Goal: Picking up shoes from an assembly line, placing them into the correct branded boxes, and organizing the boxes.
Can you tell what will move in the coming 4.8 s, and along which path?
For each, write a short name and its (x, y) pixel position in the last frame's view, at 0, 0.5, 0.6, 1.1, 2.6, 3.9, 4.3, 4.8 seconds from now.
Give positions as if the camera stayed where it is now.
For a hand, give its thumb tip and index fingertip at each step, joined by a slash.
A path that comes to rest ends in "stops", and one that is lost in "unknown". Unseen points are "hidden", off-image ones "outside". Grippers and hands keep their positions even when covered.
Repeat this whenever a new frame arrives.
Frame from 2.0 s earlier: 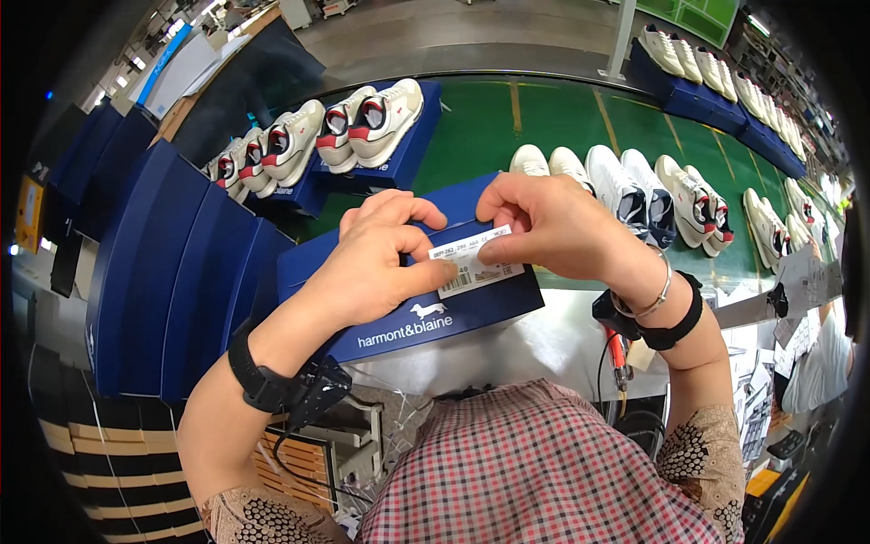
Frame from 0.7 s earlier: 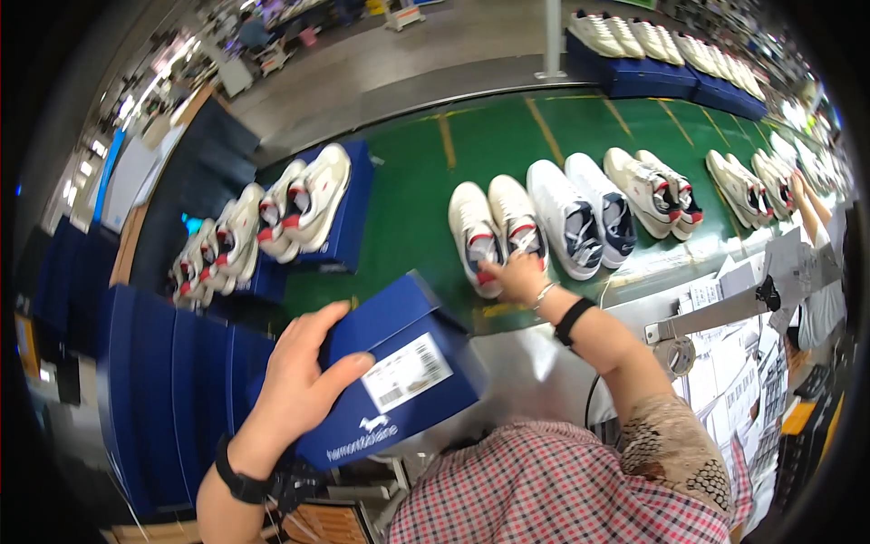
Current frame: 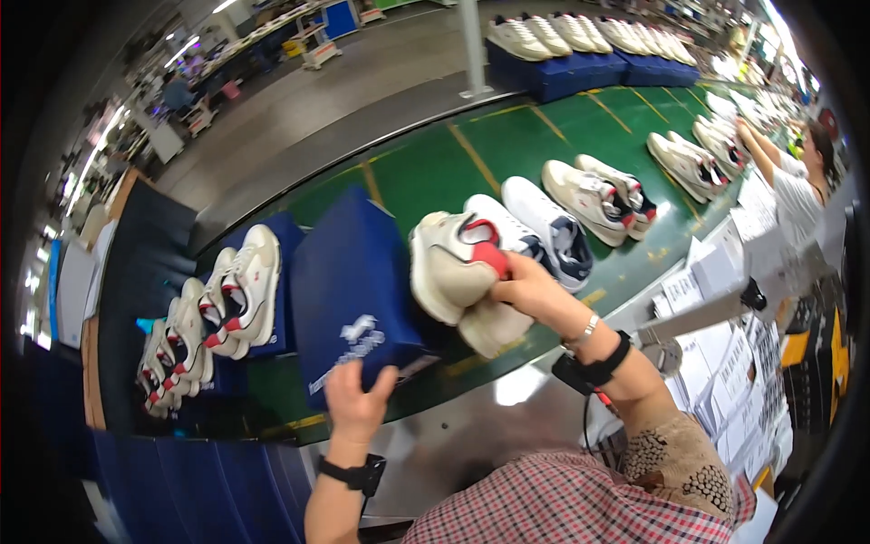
blue Harmont & Blaine shoebox: (351, 292) (360, 299) (350, 294) hidden hidden hidden hidden (276, 324)
pair of cream sneakers with red heels: (469, 279) (333, 286) (321, 293) hidden hidden hidden hidden (235, 336)
left hand: (377, 379)/(380, 371) (425, 376)/(433, 360) (418, 361)/(421, 353) (391, 343)/(391, 325) (618, 484)/(629, 474) outside outside outside
right hand: (487, 291)/(477, 271) (335, 336)/(332, 327) (328, 342)/(314, 329) (654, 503)/(661, 495) unknown

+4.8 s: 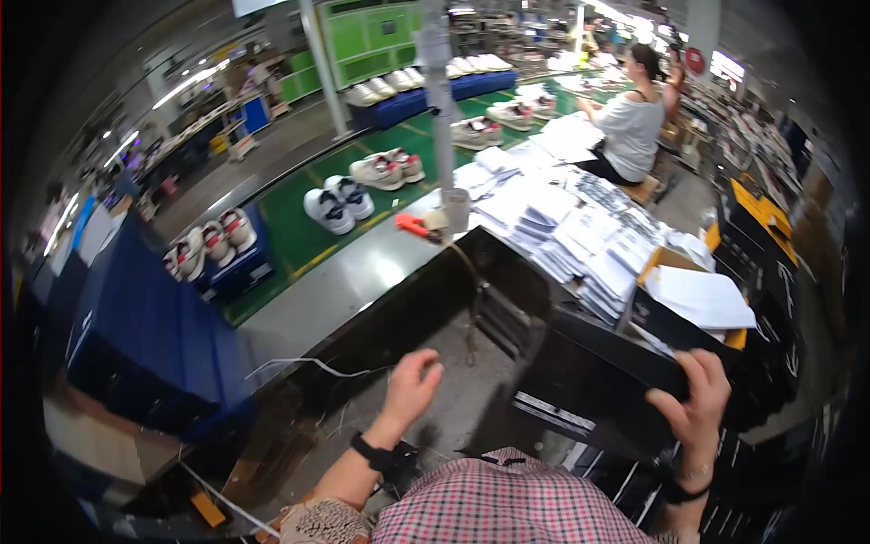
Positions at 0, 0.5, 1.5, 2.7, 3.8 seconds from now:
black Karl Kani shoebox: (598, 388) (323, 315) (257, 241) (268, 239) (267, 237)
black and white barcode label: hidden hidden (336, 231) (285, 203) (285, 209)
left hand: (441, 375)/(434, 361) (314, 335)/(294, 298) (219, 244)/(220, 231) (275, 217)/(267, 221) (280, 221)/(257, 199)
right hand: (649, 403)/(685, 362) (343, 311)/(338, 269) (332, 218)/(334, 222) (280, 191)/(273, 189) (287, 195)/(279, 183)

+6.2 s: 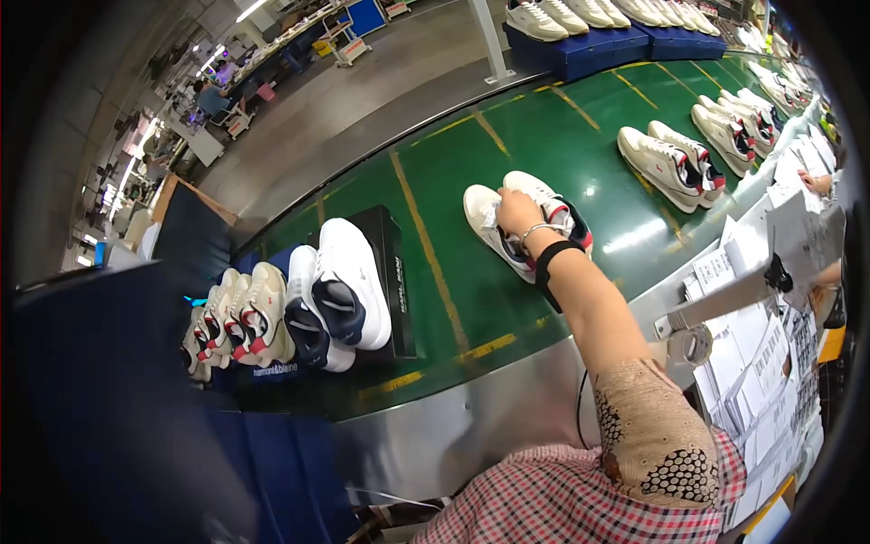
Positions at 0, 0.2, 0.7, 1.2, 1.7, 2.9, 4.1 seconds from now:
blue Harmont & Blaine shoebox: hidden hidden (390, 453) (409, 469) (413, 455) (436, 459) (394, 277)
pair of cream sneakers with red heels: (527, 224) (527, 224) (527, 224) (527, 224) (527, 224) (527, 224) (566, 225)
white barcode label: (491, 214) (486, 222) (456, 278) (429, 430) (454, 420) (492, 410) (467, 300)
right hand: (501, 206)/(502, 199) (493, 212)/(490, 207) (478, 261)/(478, 252) (433, 413)/(440, 400) (457, 406)/(463, 390) (512, 493)/(461, 467) (557, 197)/(543, 175)

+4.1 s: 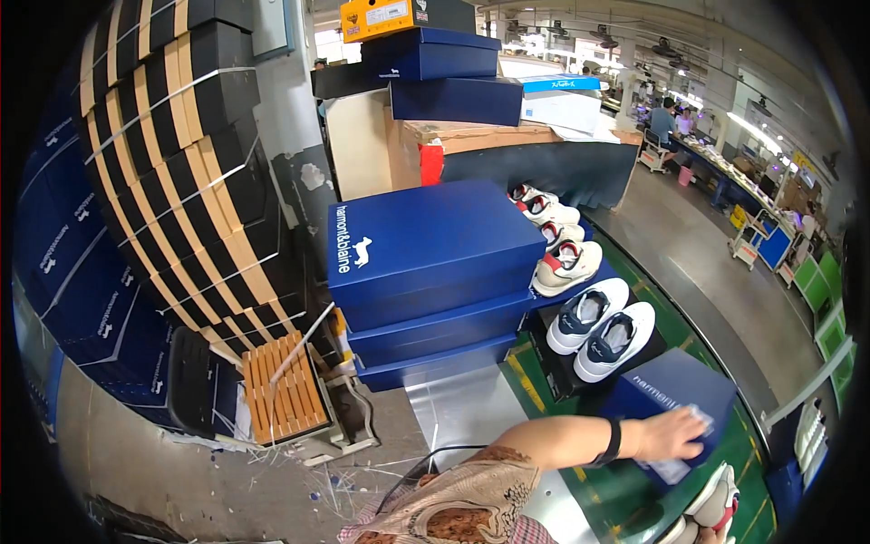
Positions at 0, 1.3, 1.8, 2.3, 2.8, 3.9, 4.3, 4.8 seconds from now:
blue Harmont & Blaine shoebox: (666, 408) (702, 355) stops
pair of cream sneakers with red heels: (707, 510) (639, 315) stops
blue Harmont & Blaine shoebox: (432, 252) (442, 250) (598, 351) (649, 422) (681, 436) stops
white barcode label: hidden hidden hidden (702, 535) outside (716, 486) (713, 475) (706, 475)
left hand: (677, 452)/(689, 444) (388, 304)/(376, 269) (482, 342)/(460, 273) (704, 363)/(713, 330) (727, 450)/(751, 419) (703, 477)/(713, 456) (705, 469)/(701, 455) (696, 467)/(696, 452)
right hand: (707, 498)/(719, 482) (692, 480)/(710, 467) (668, 531)/(676, 524) (655, 534)/(660, 533) outside (723, 494)/(747, 466) (721, 483)/(737, 468) (711, 480)/(726, 462)

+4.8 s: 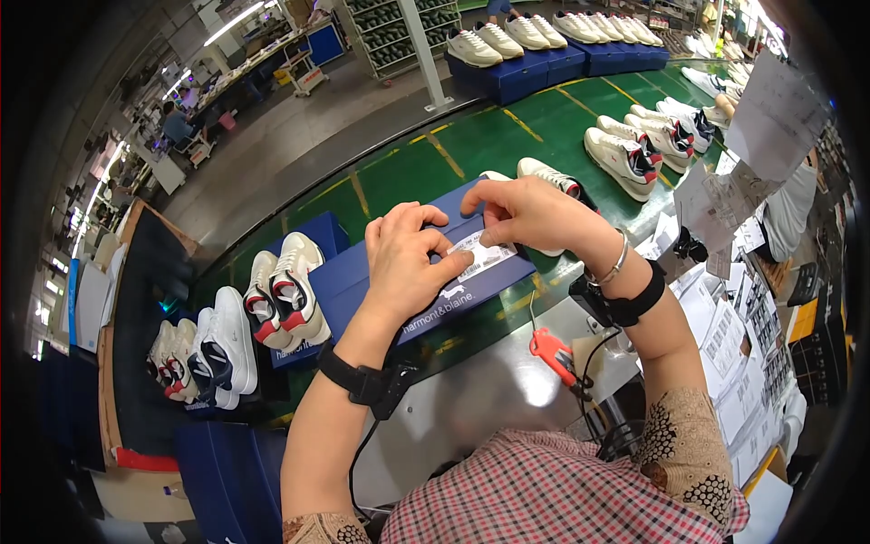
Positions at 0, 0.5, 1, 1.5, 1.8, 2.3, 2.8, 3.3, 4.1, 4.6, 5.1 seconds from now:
blue Harmont & Blaine shoebox: (419, 269) (412, 273) (414, 279) (400, 279) (396, 236) (363, 257) stops
pair of cream sneakers with red heels: (544, 184) (544, 184) (544, 184) (544, 184) (537, 202) (521, 218) (368, 225) (349, 230) stops
blue Harmont & Blaine shoebox: (215, 479) (215, 479) (215, 479) (215, 479) (215, 479) (215, 479) (215, 479) (220, 462) (453, 253) (466, 231) (464, 200)
white barcode label: (480, 253) (468, 254) (470, 265) (440, 264) (425, 237) hidden hidden hidden hidden hidden hidden
white barcode label: hidden hidden hidden hidden hidden hidden hidden hidden hidden (620, 134) (604, 157)
left hand: (466, 263)/(445, 261) (454, 268)/(427, 250) (457, 276)/(434, 224) (402, 253)/(387, 221) (383, 234)/(382, 212) (332, 376)/(323, 359) (281, 526)/(244, 524) (264, 540)/outside (405, 210)/(376, 177) (498, 198)/(479, 149) (469, 170)/(447, 142)
right hand: (492, 242)/(476, 216) (485, 240)/(461, 182) (477, 252)/(489, 201) (511, 223)/(523, 186) (559, 241)/(553, 225) (547, 224)/(537, 218) (402, 240)/(387, 231) (478, 253)/(473, 232) (569, 251)/(572, 238) (535, 240)/(527, 225) (595, 180)/(602, 176)

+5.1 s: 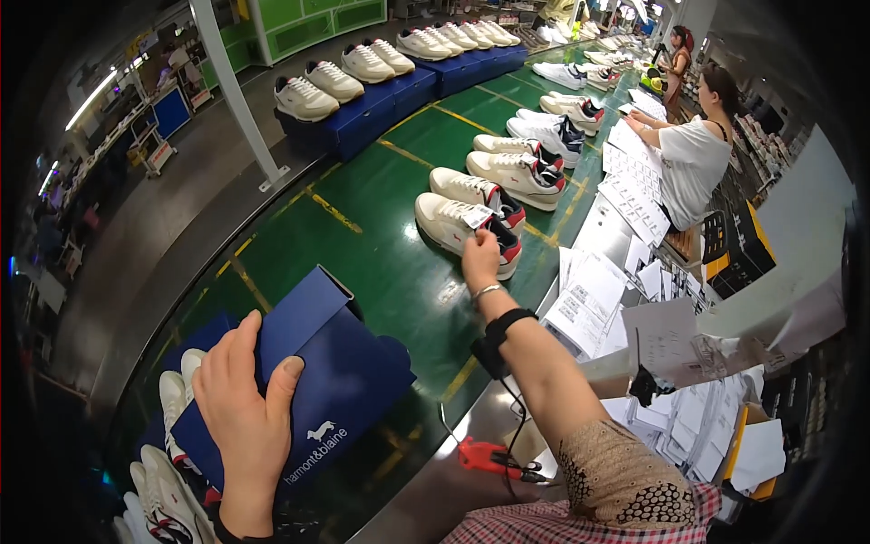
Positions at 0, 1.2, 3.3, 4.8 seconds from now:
blue Harmont & Blaine shoebox: (306, 381) (299, 441) (389, 470) (288, 390)
pair of cream sneakers with red heels: (469, 218) (469, 218) (470, 226) (279, 345)
white barcode label: (477, 216) (316, 480) hidden hidden
left hand: (292, 362)/(249, 319) (346, 408)/(333, 408) (462, 501)/(445, 469) outside
right hand: (469, 239)/(477, 229) (381, 431)/(386, 336) (466, 276)/(472, 245) (292, 341)/(301, 317)

